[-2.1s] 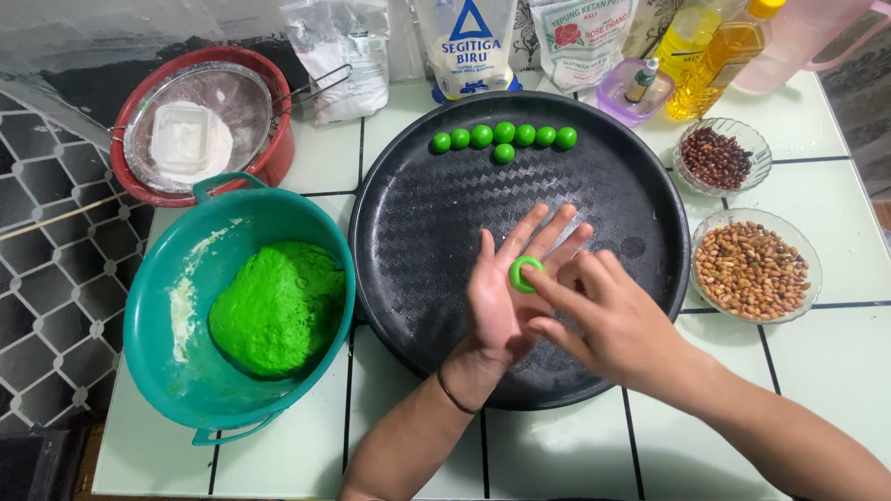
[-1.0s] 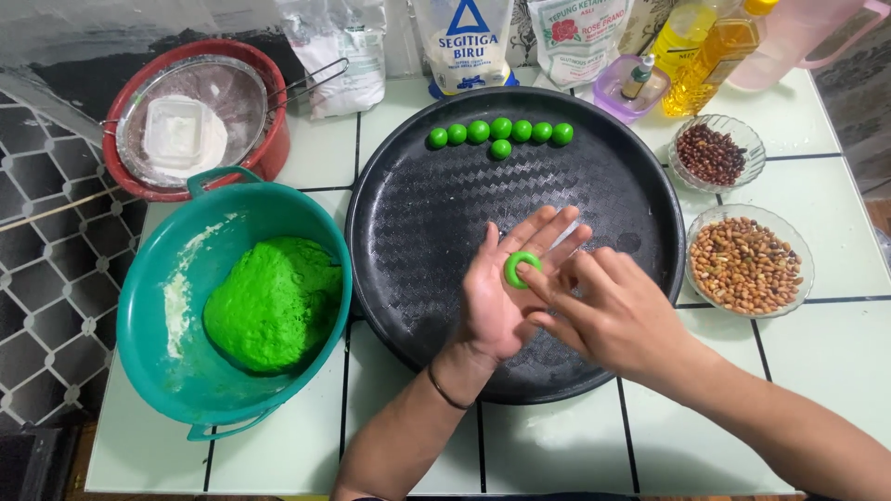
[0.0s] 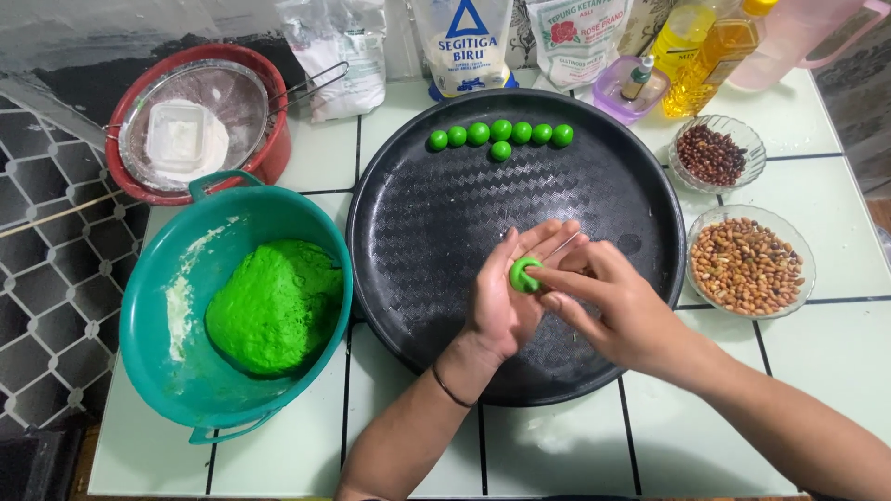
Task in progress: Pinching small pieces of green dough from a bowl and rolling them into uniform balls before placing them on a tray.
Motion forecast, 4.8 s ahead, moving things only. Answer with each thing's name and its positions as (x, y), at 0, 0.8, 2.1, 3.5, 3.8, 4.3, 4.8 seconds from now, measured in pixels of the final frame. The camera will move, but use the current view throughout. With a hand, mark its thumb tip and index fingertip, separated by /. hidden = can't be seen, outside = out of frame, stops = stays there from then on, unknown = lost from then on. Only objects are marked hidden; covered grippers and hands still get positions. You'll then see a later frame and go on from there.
small green dough piece: (525, 274) (537, 273) (580, 274) (530, 272) (536, 279) stops
left hand: (513, 228)/(556, 222) (530, 230)/(568, 225) (584, 234)/(621, 233) (511, 224)/(553, 220) (517, 229)/(561, 225) stops
right hand: (545, 302)/(530, 273) (577, 291)/(563, 259) (697, 265)/(689, 253) (552, 259)/(530, 245) (553, 265)/(529, 254) (544, 275)/(520, 255) (552, 274)/(535, 251)

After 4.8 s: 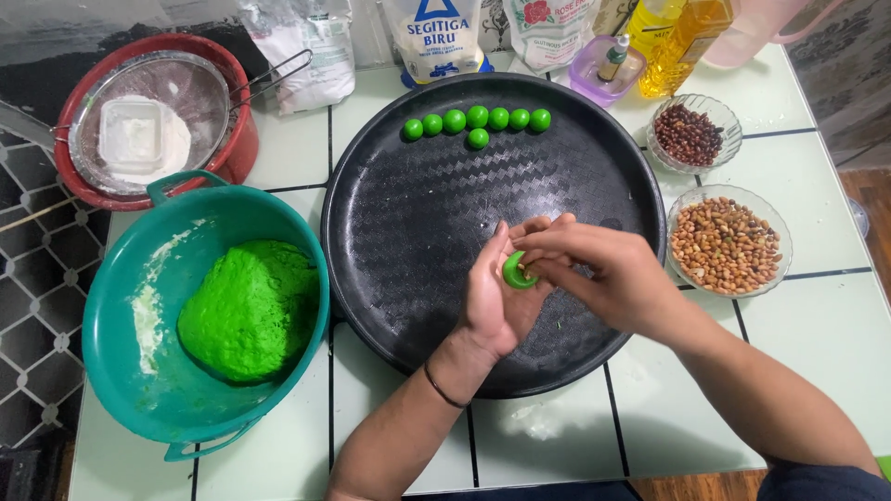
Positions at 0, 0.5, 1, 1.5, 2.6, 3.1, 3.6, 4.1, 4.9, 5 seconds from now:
small green dough piece: (518, 270) (523, 268) (564, 274) (583, 281) (543, 269) (542, 269) (528, 267) (517, 267) stops
pinch of peanuts: (524, 270) (524, 270) (566, 276) (585, 284) (544, 271) (543, 272) (527, 269) (518, 267) hidden hidden
left hand: (503, 222)/(545, 219) (505, 219)/(548, 219) (547, 219)/(605, 229) (577, 228)/(626, 234) (536, 225)/(574, 218) (526, 223)/(564, 206) (511, 220)/(551, 203) (500, 228)/(532, 204) stops
right hand: (535, 267)/(517, 244) (576, 254)/(559, 247) (716, 261)/(718, 244) (696, 260)/(692, 250) (681, 228)/(673, 202) (566, 275)/(560, 239) (542, 269)/(538, 243) (518, 272)/(517, 244) (515, 279)/(513, 252) (514, 278)/(511, 251)

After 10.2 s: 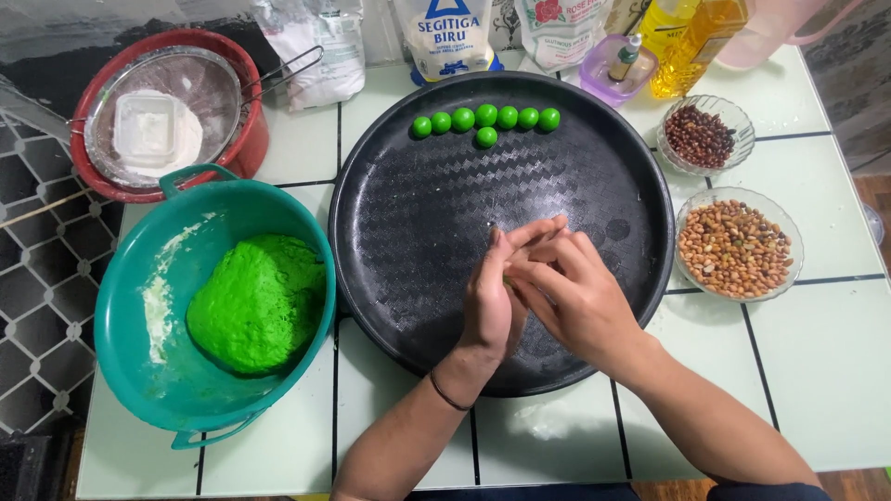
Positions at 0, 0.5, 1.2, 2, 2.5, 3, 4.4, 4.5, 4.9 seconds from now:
left hand: (494, 229)/(551, 219) (485, 228)/(541, 215) (483, 225)/(538, 213) (477, 224)/(531, 210) (476, 221)/(528, 207) (474, 222)/(528, 206) stops
right hand: (513, 275)/(509, 264) (523, 273)/(522, 264) (531, 275)/(528, 265) (540, 271)/(538, 262) (546, 268)/(540, 261) (545, 268)/(539, 257) (562, 286)/(539, 261) stops

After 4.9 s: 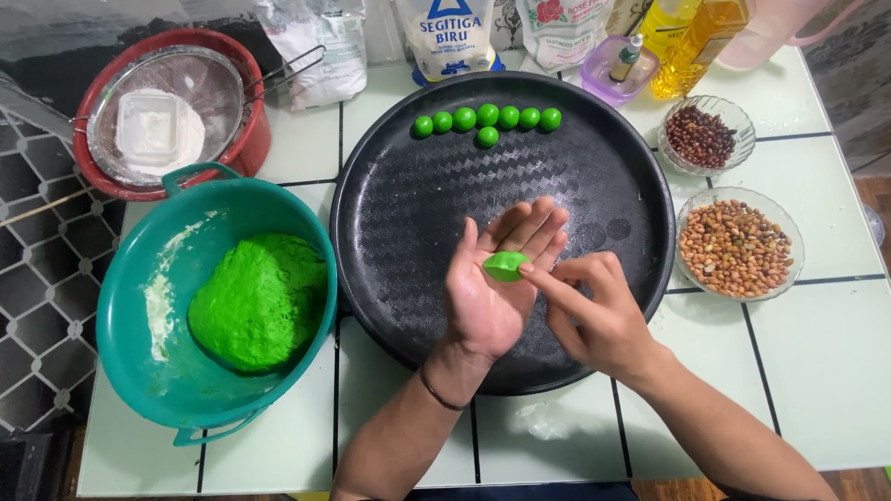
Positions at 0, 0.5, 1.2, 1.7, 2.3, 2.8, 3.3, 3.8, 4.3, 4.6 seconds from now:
small green dough piece: (505, 266) (507, 267) (514, 268) (514, 267) (512, 276) (522, 291) (526, 293) (521, 298) (520, 295) (518, 288)
left hand: (468, 219)/(523, 204) (476, 219)/(529, 205) (490, 222)/(544, 211) (492, 225)/(545, 213) (469, 220)/(523, 195) (463, 223)/(534, 193) (468, 230)/(547, 197) (467, 222)/(559, 199) (471, 219)/(552, 197) (467, 215)/(547, 190)
right hand: (557, 289)/(534, 266) (558, 287)/(526, 272) (549, 284)/(514, 270) (546, 282)/(508, 269) (519, 284)/(514, 253) (548, 316)/(538, 240) (617, 326)/(604, 236) (543, 326)/(520, 244) (532, 305)/(517, 240) (551, 295)/(535, 229)

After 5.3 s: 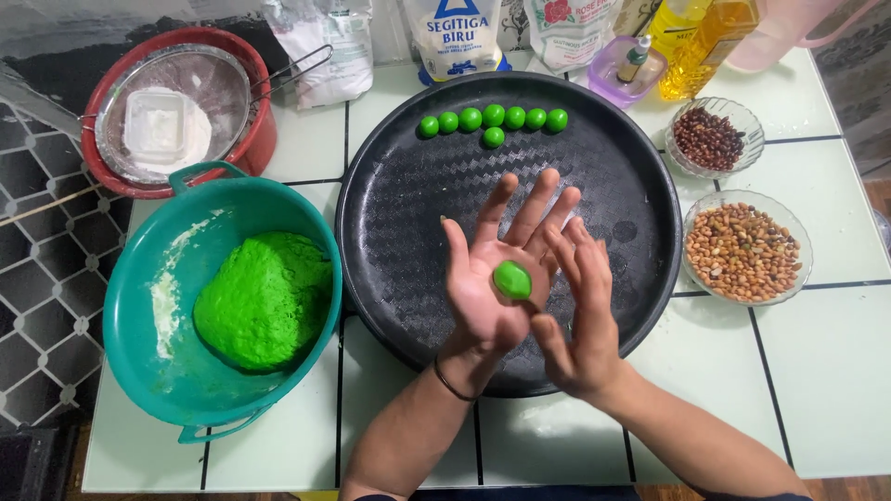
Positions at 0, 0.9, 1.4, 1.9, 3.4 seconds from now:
small green dough piece: (512, 280) (559, 298) (538, 292) (522, 290) hidden
left hand: (440, 223)/(507, 177) (499, 278)/(555, 208) (472, 256)/(526, 201) (468, 235)/(535, 198) (458, 234)/(549, 202)
right hand: (531, 323)/(575, 241) (553, 353)/(581, 245) (557, 366)/(576, 244) (567, 337)/(548, 221) (482, 333)/(462, 290)

